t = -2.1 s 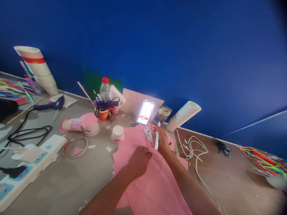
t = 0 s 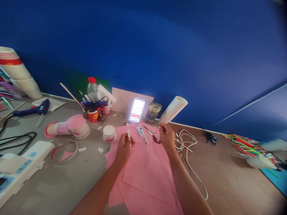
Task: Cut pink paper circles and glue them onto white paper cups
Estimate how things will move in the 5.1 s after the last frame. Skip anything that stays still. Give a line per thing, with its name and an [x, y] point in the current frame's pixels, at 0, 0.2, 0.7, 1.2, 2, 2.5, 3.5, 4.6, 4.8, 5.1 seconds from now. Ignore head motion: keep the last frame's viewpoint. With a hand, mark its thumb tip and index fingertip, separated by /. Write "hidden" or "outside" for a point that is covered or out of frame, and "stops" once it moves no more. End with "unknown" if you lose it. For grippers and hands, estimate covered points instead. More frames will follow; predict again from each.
white marker pen: [129, 132] [132, 133] [135, 134] [137, 139] [139, 140] [141, 139] [141, 137] [139, 137] stops
left hand: [131, 137]/[130, 136] [133, 139]/[133, 138] [134, 140]/[135, 139] [137, 142]/[138, 140] [138, 143]/[139, 141] [138, 144]/[140, 142] [137, 143]/[139, 141] [135, 144]/[139, 143] stops
right hand: [162, 128]/[158, 124] [158, 130]/[155, 130] [153, 128]/[151, 126] [153, 123]/[152, 127] [151, 128]/[152, 123] [151, 127]/[152, 126] [148, 129]/[148, 127] [144, 130]/[146, 129] stops

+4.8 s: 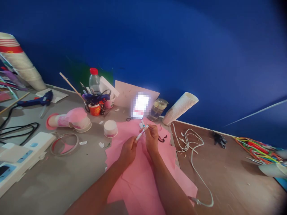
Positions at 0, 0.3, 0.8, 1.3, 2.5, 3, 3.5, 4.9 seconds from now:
white marker pen: [141, 134] [140, 133] [140, 132] hidden [115, 125] stops
white pen with grey band: [145, 135] [145, 135] [145, 135] [145, 135] [145, 135] [147, 130] [145, 126] [127, 124]
short white and blue glue stick: [141, 125] [141, 125] [141, 125] [141, 125] [141, 125] [141, 125] [142, 128] [120, 121]
pink paper sheet with curved cutouts: [142, 169] [142, 169] [142, 169] [142, 169] [142, 169] [146, 171] [146, 170] [149, 162]
left hand: [137, 141]/[140, 140] [136, 140]/[139, 138] [138, 140]/[138, 131] [147, 161]/[148, 154] [145, 158]/[143, 151] [145, 154]/[143, 157] [145, 154]/[143, 157] [140, 145]/[141, 147]
right hand: [146, 128]/[148, 127] [145, 128]/[147, 126] [143, 128]/[148, 120] [138, 122]/[136, 119] [153, 139]/[151, 135] [149, 135]/[150, 129] [150, 133]/[147, 126] [170, 140]/[167, 134]

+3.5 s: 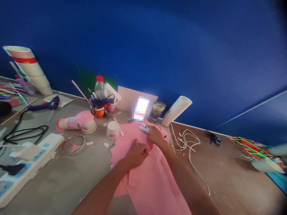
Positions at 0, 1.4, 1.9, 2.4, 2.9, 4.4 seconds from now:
white pen with grey band: [146, 127] [129, 125] stops
short white and blue glue stick: [143, 129] [122, 122] stops
black-handled scissors: [159, 132] [159, 132] [158, 134] [160, 134] [161, 135] [153, 139]
pink paper sheet with curved cutouts: [148, 167] [152, 159] [149, 171] [147, 156] [154, 153] [157, 171]
left hand: [146, 152]/[145, 155] [142, 144]/[143, 146] [147, 150]/[149, 149] [139, 138]/[138, 136] [146, 146]/[140, 132] [151, 150]/[151, 154]
right hand: [150, 134]/[148, 127] [169, 139]/[166, 134] [162, 135]/[160, 132] [164, 133]/[164, 130] [161, 136]/[159, 134] [152, 144]/[148, 134]

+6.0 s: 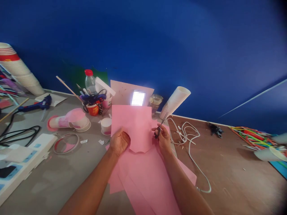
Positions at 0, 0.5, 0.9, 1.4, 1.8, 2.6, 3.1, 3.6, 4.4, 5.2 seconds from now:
black-handled scissors: [160, 128] [160, 129] [165, 129] [158, 131] [152, 131] [151, 131] [149, 132] [148, 133] [155, 131] [160, 127]
pink paper sheet with curved cutouts: [134, 127] [137, 130] [144, 139] [148, 154] [152, 155] [155, 168] stops
thin tape roll ring: [66, 143] [66, 143] [66, 143] [66, 143] [66, 143] [66, 143] [66, 143] [67, 143] [152, 153] [152, 158]
left hand: [124, 127]/[123, 127] [127, 128]/[127, 128] [138, 141]/[130, 143] [144, 146]/[137, 149] [150, 164]/[144, 178] [145, 150]/[144, 154] [111, 142]/[113, 137] [79, 147]/[78, 139] [148, 162]/[157, 160] [149, 175]/[154, 147]
right hand: [157, 129]/[158, 124] [156, 131]/[157, 125] [163, 129]/[162, 125] [155, 133]/[157, 124] [152, 136]/[151, 126] [152, 136]/[150, 126] [151, 137]/[149, 127] [150, 138]/[148, 127] [152, 132]/[154, 125] [157, 129]/[157, 123]

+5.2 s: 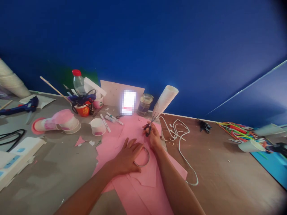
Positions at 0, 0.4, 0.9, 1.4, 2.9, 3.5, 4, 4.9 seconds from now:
black-handled scissors: [150, 126] [149, 127] [147, 128] [145, 136] stops
pink paper sheet with curved cutouts: [142, 160] [142, 160] [134, 158] [133, 150] [134, 146] stops
thin tape roll ring: [141, 156] [136, 155] [136, 155] [136, 155] [132, 156] [131, 156] [130, 156] [132, 156]
left hand: [140, 173]/[145, 145] [131, 145]/[136, 138] [129, 148]/[134, 144] [126, 144]/[130, 142] stops
right hand: [147, 128]/[148, 122] [148, 128]/[147, 122] [148, 132]/[147, 125] [149, 140]/[146, 136] [135, 168]/[132, 145] [139, 164]/[133, 144] [138, 165]/[131, 147] [140, 166]/[133, 147]

